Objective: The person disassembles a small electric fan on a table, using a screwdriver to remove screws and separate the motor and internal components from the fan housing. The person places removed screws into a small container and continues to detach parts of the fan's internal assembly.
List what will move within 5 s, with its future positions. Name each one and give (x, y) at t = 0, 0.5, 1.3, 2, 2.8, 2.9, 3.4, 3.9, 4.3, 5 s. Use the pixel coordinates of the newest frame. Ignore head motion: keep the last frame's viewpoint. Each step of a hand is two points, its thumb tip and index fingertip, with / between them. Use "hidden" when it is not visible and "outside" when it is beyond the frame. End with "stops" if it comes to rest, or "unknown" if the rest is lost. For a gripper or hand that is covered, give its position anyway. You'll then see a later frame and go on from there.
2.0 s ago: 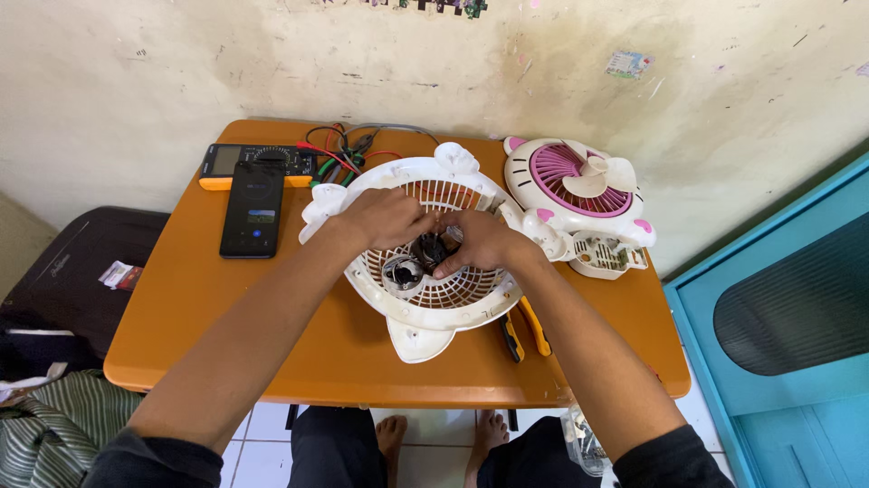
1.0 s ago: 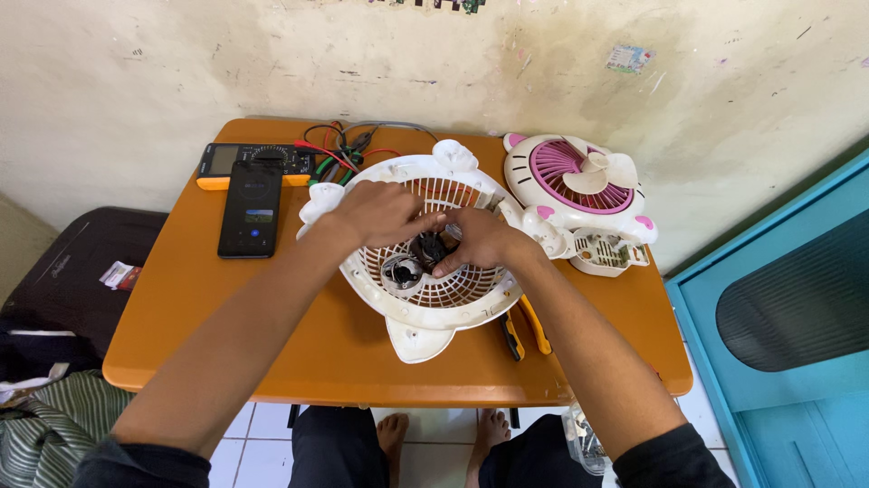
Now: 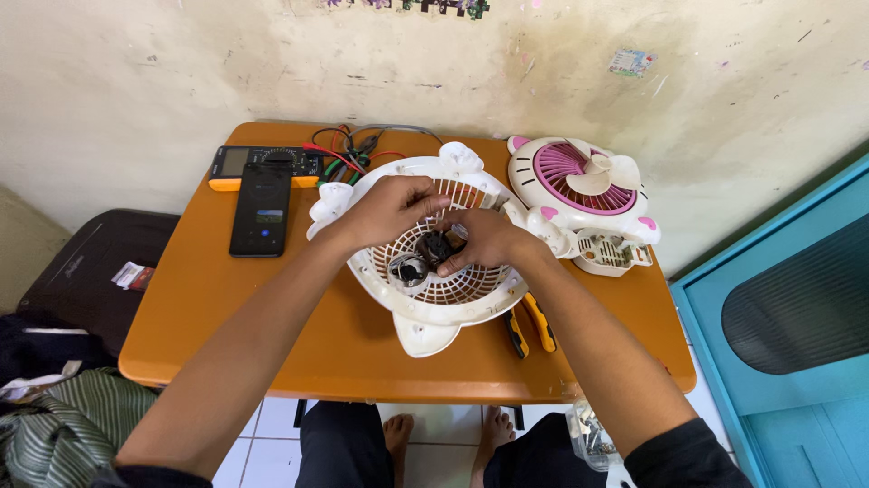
clear and yellow screwdriver: (458, 232) (500, 233) (633, 423) (666, 467) (606, 351) (589, 302) (468, 231) (460, 228) (456, 229) (453, 238)
small metal screw: hidden (439, 247) (592, 417) hidden hidden hidden hidden hidden hidden hidden
left hand: (446, 205)/(427, 211) (438, 249)/(443, 235) (579, 426)/(581, 410) (622, 469)/(628, 457) (535, 353)/(537, 335) (511, 319)/(515, 300) (439, 283)/(458, 249) (436, 283)/(452, 259) (436, 284)/(447, 256) (436, 282)/(448, 239)
right hand: (446, 281)/(443, 231) (472, 252)/(475, 234) (604, 429)/(600, 407) (648, 473)/(645, 457) (599, 304)/(568, 307) (603, 264)/(559, 271) (461, 218)/(475, 186) (455, 219)/(454, 192) (483, 159)/(470, 200) (454, 189)/(450, 216)

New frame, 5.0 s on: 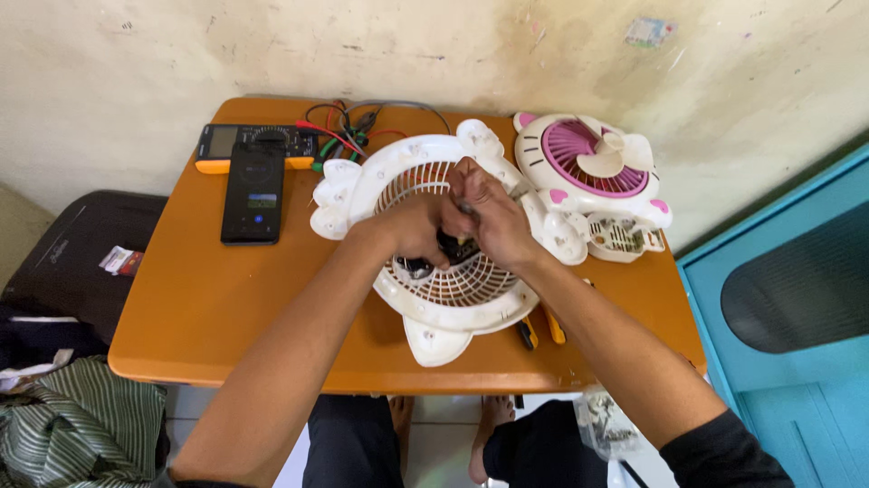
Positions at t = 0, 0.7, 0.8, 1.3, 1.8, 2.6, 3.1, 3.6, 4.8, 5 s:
clear and yellow screwdriver: (464, 228) (480, 221) (466, 235) (468, 240) (469, 240) (469, 237) (469, 236) (467, 245) (470, 243) (476, 231)
left hand: (441, 271)/(453, 225) (438, 275)/(453, 241) (438, 274)/(457, 236) (434, 274)/(454, 241) (434, 272)/(457, 239) (441, 269)/(449, 232) (437, 269)/(454, 237) stops
right hand: (467, 175)/(461, 204) (501, 169)/(478, 206) (487, 190)/(470, 209) (484, 161)/(508, 214) (485, 165)/(502, 209) (460, 187)/(481, 222) (496, 155)/(513, 208) (494, 175)/(507, 225) (492, 169)/(505, 220) (522, 189)/(496, 205)

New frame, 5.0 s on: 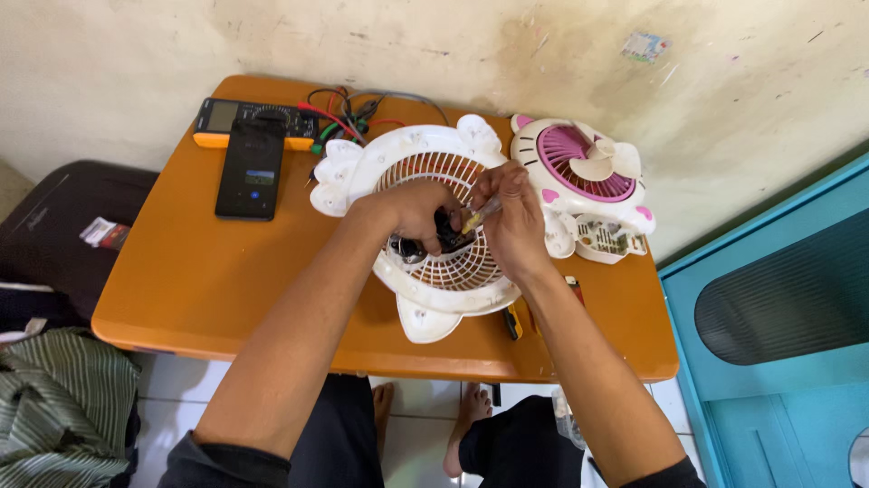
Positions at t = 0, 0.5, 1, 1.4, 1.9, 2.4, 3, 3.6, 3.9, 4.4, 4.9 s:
clear and yellow screwdriver: (478, 217) (477, 221) (474, 222) (468, 226) (463, 224) (461, 220) (460, 216) (472, 216) (470, 218) (466, 222) (477, 216)
left hand: (429, 259)/(455, 231) (432, 258)/(457, 232) (430, 258)/(455, 229) (430, 256)/(454, 231) (434, 255)/(452, 225) (444, 247)/(449, 219) (432, 251)/(449, 225) stops
right hand: (525, 178)/(498, 194) (525, 162)/(501, 189) (475, 216)/(503, 223) (455, 230)/(483, 234) (460, 232)/(466, 234) (475, 230)/(496, 224) (467, 225)/(474, 209) (467, 221)/(486, 230) (480, 228)/(473, 216) (469, 225)/(487, 212) (479, 213)/(495, 230)

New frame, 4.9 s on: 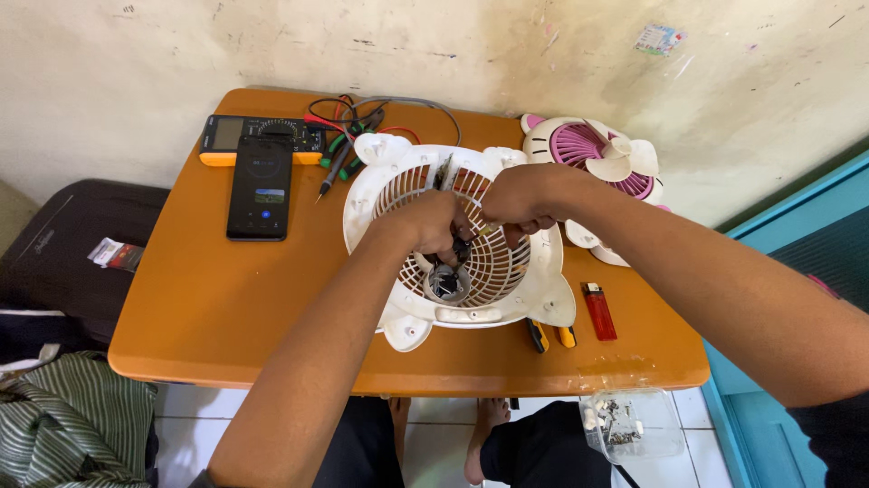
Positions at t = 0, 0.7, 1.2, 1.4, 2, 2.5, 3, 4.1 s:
right hand: (494, 224)/(511, 241) (485, 226)/(505, 215) (502, 218)/(509, 219) (491, 216)/(479, 210) (474, 246)/(509, 234) (464, 237)/(480, 196) (475, 200)/(515, 210) (496, 219)/(477, 201)

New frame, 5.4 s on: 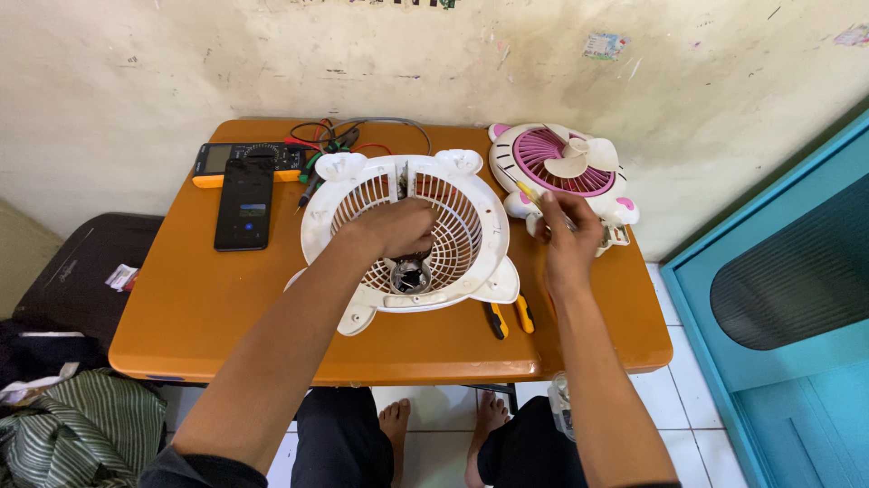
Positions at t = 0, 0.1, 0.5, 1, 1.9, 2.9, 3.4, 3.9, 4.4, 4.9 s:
clear and yellow screwdriver: (535, 197) (518, 189) (483, 189) stops
left hand: (426, 244)/(419, 234) (430, 243)/(427, 226) (451, 225)/(428, 224) (426, 239)/(415, 233) (429, 234)/(414, 233) (437, 242)/(441, 208) (425, 223)/(428, 216) (455, 226)/(411, 228) (422, 235)/(433, 232) (438, 221)/(407, 223)
right hand: (546, 195)/(543, 199) (530, 187)/(527, 190) (493, 183)/(498, 178) stops

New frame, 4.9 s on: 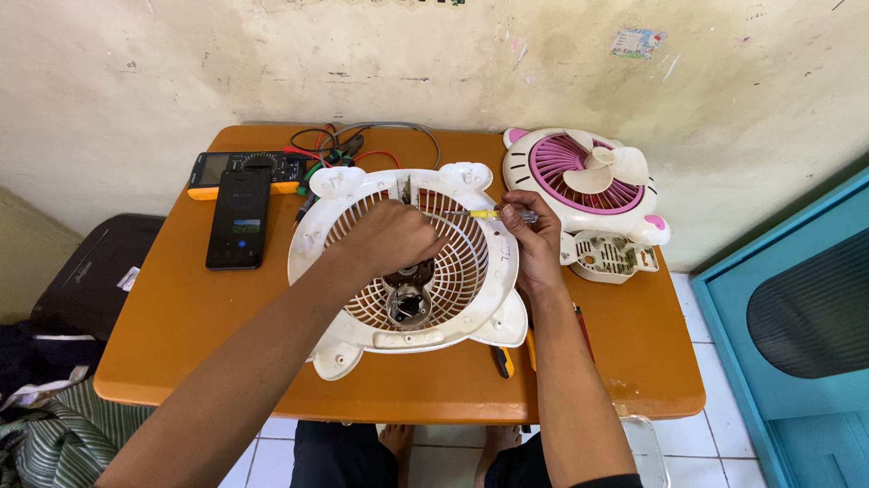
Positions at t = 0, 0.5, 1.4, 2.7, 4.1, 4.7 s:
clear and yellow screwdriver: (493, 214) (494, 214) (684, 444) (535, 391) (423, 251) (425, 232)
black motor bracket: (414, 257) (414, 257) (414, 257) (414, 257) (408, 258) (401, 233)
small metal screw: hidden (424, 230) (617, 463) hidden hidden hidden
left hand: (441, 245)/(407, 246) (431, 224)/(419, 218) (614, 472)/(622, 450) (470, 410)/(472, 388) (370, 278)/(384, 246) (384, 244)/(380, 225)
right hand: (504, 209)/(505, 200) (506, 208)/(509, 199) (641, 423)/(636, 421) (498, 393)/(502, 373) (415, 278)/(406, 243) (407, 258)/(406, 233)

